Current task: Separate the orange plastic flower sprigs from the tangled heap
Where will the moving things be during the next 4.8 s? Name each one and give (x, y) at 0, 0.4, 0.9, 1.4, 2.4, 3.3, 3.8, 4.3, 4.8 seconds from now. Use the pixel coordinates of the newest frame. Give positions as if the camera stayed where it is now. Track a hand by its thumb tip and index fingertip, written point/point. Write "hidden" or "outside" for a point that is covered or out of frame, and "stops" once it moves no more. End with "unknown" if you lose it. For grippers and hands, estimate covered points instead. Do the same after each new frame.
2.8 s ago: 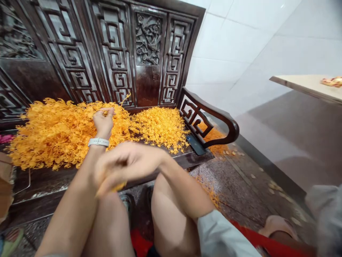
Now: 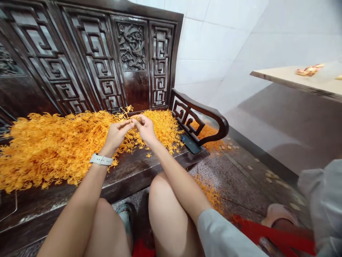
orange plastic flower sprig: (128, 118) (123, 117) (114, 115) (107, 124) (126, 129) (128, 122) (129, 121) (106, 112) (126, 124)
left hand: (135, 123)/(136, 122) (120, 120)/(121, 121) (116, 117)/(117, 119) (108, 124)/(110, 125) (128, 122)/(120, 116) (134, 124)/(129, 124) (138, 122)/(133, 122) (95, 114)/(89, 114) (119, 119)/(111, 119)
right hand: (131, 118)/(131, 118) (141, 111)/(142, 114) (139, 112)/(136, 113) (121, 167)/(126, 159) (132, 114)/(134, 117) (128, 119)/(128, 116) (127, 114)/(132, 122) unknown

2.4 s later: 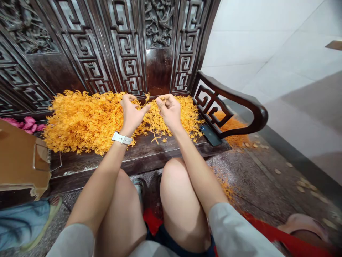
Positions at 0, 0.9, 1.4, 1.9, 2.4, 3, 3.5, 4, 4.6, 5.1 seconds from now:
orange plastic flower sprig: (148, 113) (151, 105) (153, 103) (130, 93) (150, 107) outside hidden hidden hidden hidden
left hand: (150, 106)/(142, 98) (156, 108)/(151, 107) (161, 105)/(156, 105) (121, 94)/(115, 94) (144, 100)/(135, 100) (173, 136)/(175, 120) (128, 112)/(125, 103) (118, 119)/(119, 116) (131, 129)/(117, 111) (127, 129)/(113, 117)

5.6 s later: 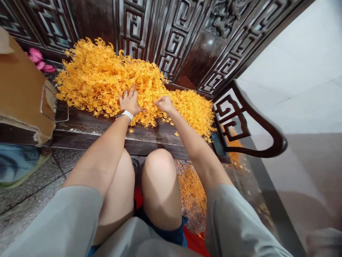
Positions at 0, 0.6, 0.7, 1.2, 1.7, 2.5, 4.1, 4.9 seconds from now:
orange plastic flower sprig: hidden (158, 123) (162, 123) (176, 105) (201, 61) (231, 78) (187, 146) (231, 156)
left hand: (146, 108)/(137, 91) (137, 105)/(129, 90) (136, 104)/(127, 88) (138, 105)/(128, 86) (136, 107)/(123, 101) unknown

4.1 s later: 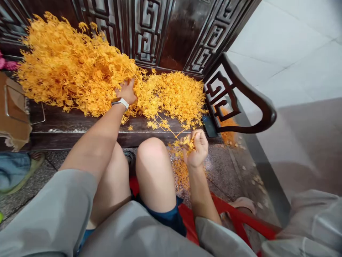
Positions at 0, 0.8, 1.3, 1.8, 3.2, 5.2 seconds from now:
orange plastic flower sprig: (170, 130) (214, 133) (230, 101) (201, 62) (177, 73) (147, 79)
left hand: (135, 97)/(133, 79) (140, 94)/(134, 92) (197, 115)/(190, 113) (157, 90)/(165, 84) (160, 74)/(155, 82) (149, 59)/(142, 67)
right hand: (197, 130)/(192, 138) (282, 122)/(263, 134) (326, 52)/(274, 73) outside/(217, 27) (189, 61)/(186, 74) (202, 112)/(187, 109)

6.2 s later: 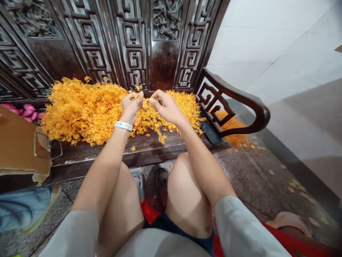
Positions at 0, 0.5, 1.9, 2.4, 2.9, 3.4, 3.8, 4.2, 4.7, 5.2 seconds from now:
orange plastic flower sprig: (145, 109) (139, 113) (151, 118) (153, 114) (146, 110) (149, 109) (143, 104) (148, 105) (151, 107) (148, 100)
left hand: (144, 91)/(139, 97) (142, 97)/(137, 101) (146, 101)/(148, 104) (153, 102)/(153, 108) (148, 99)/(146, 106) (147, 94)/(149, 95) (136, 88)/(140, 90) (144, 96)/(147, 93) (153, 96)/(151, 99) (152, 96)/(148, 100)
right hand: (145, 101)/(152, 103) (143, 129)/(147, 127) (175, 93)/(175, 96) (150, 99)/(155, 102) (157, 119)/(153, 122) (148, 102)/(152, 104) (147, 106)/(153, 94) (151, 95)/(153, 97) (151, 95)/(156, 96) (150, 94)/(153, 97)

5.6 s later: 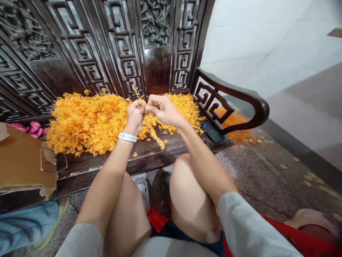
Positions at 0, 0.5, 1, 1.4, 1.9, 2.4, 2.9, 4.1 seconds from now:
orange plastic flower sprig: (145, 112) (135, 110) (137, 108) (144, 104) (150, 109) (143, 122) (136, 105) (138, 105)
left hand: (146, 104)/(142, 106) (134, 96)/(131, 101) (140, 97)/(137, 101) (149, 99)/(144, 100) (158, 107)/(153, 114) (153, 105)/(148, 111) (137, 103)/(133, 103) (140, 105)/(137, 105)
right hand: (143, 109)/(151, 112) (167, 92)/(162, 98) (148, 104)/(148, 112) (152, 97)/(152, 103) (152, 97)/(158, 104) (156, 115)/(164, 117) (165, 94)/(163, 98) (160, 102)/(160, 105)

